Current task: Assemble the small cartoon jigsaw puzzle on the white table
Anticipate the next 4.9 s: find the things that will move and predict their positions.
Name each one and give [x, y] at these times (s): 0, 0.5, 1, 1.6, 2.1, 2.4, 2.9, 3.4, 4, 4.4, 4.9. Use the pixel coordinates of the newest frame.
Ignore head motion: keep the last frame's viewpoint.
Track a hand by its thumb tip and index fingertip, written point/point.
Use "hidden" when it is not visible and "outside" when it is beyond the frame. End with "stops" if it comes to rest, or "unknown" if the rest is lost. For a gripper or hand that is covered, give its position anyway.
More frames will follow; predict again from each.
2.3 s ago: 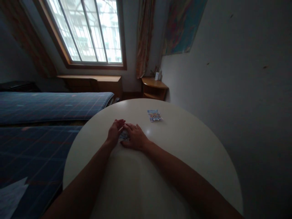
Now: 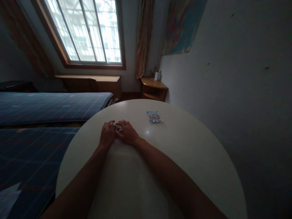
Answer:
pile of jigsaw pieces: [118, 128] [120, 133] [120, 133] [120, 133] [120, 133] [120, 133] [120, 133] [120, 133] [124, 130] stops
left hand: [113, 124]/[117, 122] [133, 136]/[136, 130] [151, 144]/[152, 135] [151, 147]/[151, 136] [150, 147]/[151, 136] [150, 147]/[151, 136] [150, 147]/[150, 136] [139, 135]/[137, 128] [128, 130]/[124, 123] [130, 136]/[129, 130] [131, 131]/[132, 130]
right hand: [116, 132]/[116, 125] [154, 132]/[157, 122] [156, 138]/[158, 127] [158, 144]/[158, 133] [155, 147]/[154, 134] stops

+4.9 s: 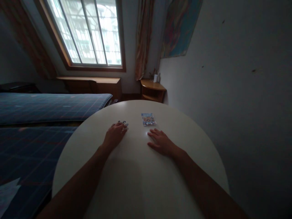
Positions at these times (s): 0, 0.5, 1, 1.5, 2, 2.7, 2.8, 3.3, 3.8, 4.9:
dark jigsaw piece: hidden [146, 136] [146, 136] [146, 137] [150, 133] [149, 133] [147, 134] [140, 134] [137, 130] [136, 131]
light blue jigsaw piece: hidden hidden hidden hidden hidden hidden hidden hidden [122, 132] [131, 136]
left hand: [126, 129]/[128, 129] [144, 136]/[146, 137] [146, 138]/[146, 136] [145, 138]/[145, 139] [123, 131]/[123, 130] [131, 130]/[132, 132] [134, 132]/[134, 134] [119, 130]/[120, 131] [121, 130]/[121, 131] [126, 128]/[128, 127]
right hand: [148, 144]/[148, 134] [149, 137]/[147, 135] [149, 140]/[148, 138] [149, 139]/[147, 138] [153, 134]/[152, 133] [151, 134]/[150, 133] [150, 134]/[149, 133] [139, 143]/[139, 134] [135, 144]/[135, 133] [135, 145]/[135, 134]

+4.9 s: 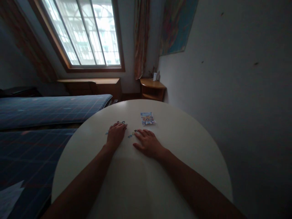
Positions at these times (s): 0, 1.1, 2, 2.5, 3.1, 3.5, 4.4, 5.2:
black-patched jigsaw piece: hidden hidden [113, 125] [127, 131] [126, 134] stops
left hand: [125, 128]/[127, 127] [114, 128]/[113, 128] [114, 124]/[115, 124] [126, 131]/[128, 130] [114, 127]/[116, 127] [120, 124]/[121, 125] [117, 126]/[118, 125] [113, 125]/[114, 126]

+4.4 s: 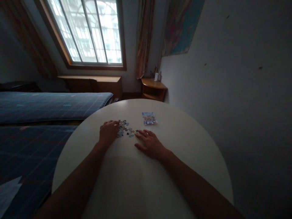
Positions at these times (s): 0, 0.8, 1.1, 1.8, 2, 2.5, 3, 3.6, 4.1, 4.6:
left hand: [118, 124]/[119, 124] [115, 124]/[115, 125] [122, 123]/[123, 123] [117, 130]/[117, 130] [115, 134]/[117, 132] [113, 136]/[113, 135] [123, 140]/[124, 139] [124, 144]/[123, 141] [120, 133]/[120, 133] [117, 132]/[117, 132]

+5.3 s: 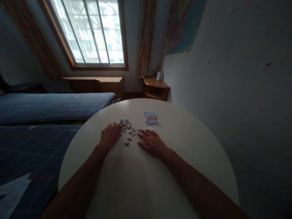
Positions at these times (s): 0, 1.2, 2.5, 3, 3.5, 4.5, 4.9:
multicolored jigsaw piece: hidden [121, 129] [125, 137] stops
left hand: [120, 128]/[120, 131] [122, 127]/[121, 129] [124, 125]/[123, 127] [117, 124]/[118, 124] [113, 128]/[112, 127] [120, 129]/[120, 129] [112, 137]/[111, 134]

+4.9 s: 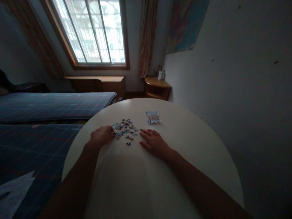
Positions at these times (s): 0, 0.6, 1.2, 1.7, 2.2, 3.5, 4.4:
left hand: [114, 136]/[112, 133] [110, 133]/[110, 130] [112, 136]/[113, 134] [117, 131]/[117, 133] [129, 134]/[129, 138] [131, 139]/[130, 135] [131, 139]/[130, 135]

